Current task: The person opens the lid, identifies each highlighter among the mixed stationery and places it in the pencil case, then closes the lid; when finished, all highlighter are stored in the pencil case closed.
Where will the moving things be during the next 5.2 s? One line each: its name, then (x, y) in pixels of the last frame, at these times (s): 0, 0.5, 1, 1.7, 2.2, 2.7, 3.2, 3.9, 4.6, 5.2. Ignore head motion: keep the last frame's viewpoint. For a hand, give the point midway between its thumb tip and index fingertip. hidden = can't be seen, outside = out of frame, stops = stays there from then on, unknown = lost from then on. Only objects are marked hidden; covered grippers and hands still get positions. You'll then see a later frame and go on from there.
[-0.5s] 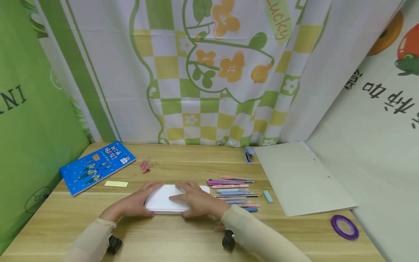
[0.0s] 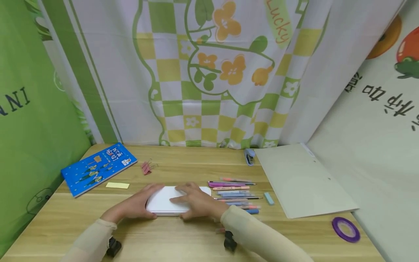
white plastic pencil case: (178, 201) (179, 200) (180, 197) (182, 189) stops
orange highlighter with grey barrel: (234, 180) (234, 180) (234, 180) (234, 180) (234, 180) (234, 180) (235, 180) (236, 177) (189, 196) (186, 199)
left hand: (165, 199) (164, 198) (159, 192) stops
right hand: (178, 206) (179, 202) (193, 180) (206, 160) (228, 163) (241, 174) (242, 178) (242, 176) (197, 193) (194, 197)

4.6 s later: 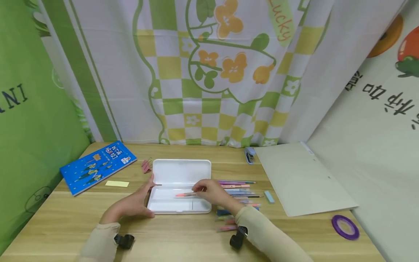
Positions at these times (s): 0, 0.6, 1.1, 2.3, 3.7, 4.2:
peach highlighter: (232, 186) (232, 186) hidden (231, 187) (183, 195) (183, 195)
right hand: (198, 191) (194, 195) (210, 186) (235, 185) (189, 193) (191, 189)

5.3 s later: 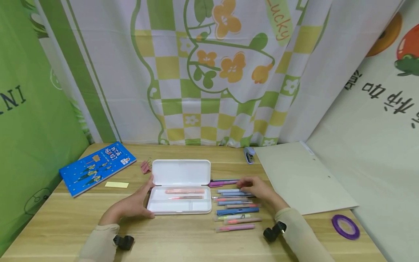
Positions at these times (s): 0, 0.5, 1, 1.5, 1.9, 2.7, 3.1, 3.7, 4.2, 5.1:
pale lavender highlighter: (233, 191) (233, 191) (225, 185) (192, 191) (186, 193) stops
light blue highlighter: (236, 194) (236, 194) (236, 194) (236, 194) (236, 194) (236, 194) (236, 194) (236, 193) (235, 191) (185, 192)
right hand: (241, 187) (240, 187) (234, 183) (203, 189) (197, 191) (214, 179) (236, 182) (243, 190) (243, 188) (197, 189)

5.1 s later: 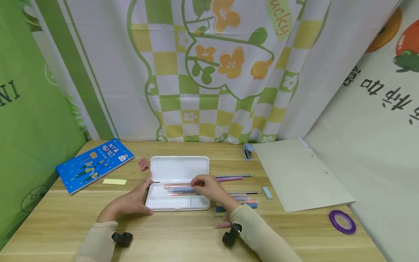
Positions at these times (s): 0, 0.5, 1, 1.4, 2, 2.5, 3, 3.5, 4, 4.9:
orange highlighter with mauve barrel: (229, 196) (229, 196) (229, 196) (229, 196) (229, 196) (229, 196) (227, 191) (197, 194) (168, 200) (168, 206)
right hand: (196, 186) (191, 188) (201, 182) (220, 180) (237, 192) (236, 192) (235, 189) (208, 192) (177, 198) (179, 200)

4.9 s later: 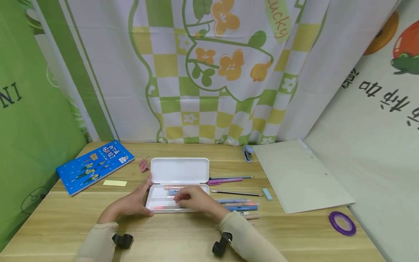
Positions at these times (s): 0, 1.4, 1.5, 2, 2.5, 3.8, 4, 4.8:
light blue highlighter: (232, 201) (232, 201) (232, 201) (228, 195) (184, 195) (169, 202) stops
right hand: (179, 201) (240, 198) (240, 198) (234, 194) (197, 194) (182, 196) (190, 194) (239, 198)

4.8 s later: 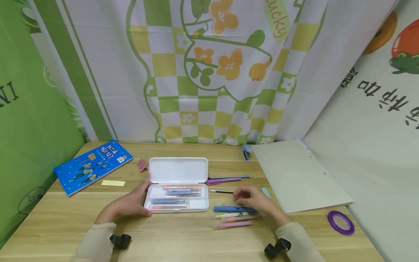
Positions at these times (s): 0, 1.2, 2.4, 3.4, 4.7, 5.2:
orange highlighter with grey barrel: (239, 205) (219, 194) (171, 204) stops
pale yellow highlighter: (230, 215) (230, 215) (230, 215) (230, 215) (230, 215) (224, 206)
right hand: (238, 198) (221, 193) (170, 199) (211, 191) (237, 212) (229, 204)

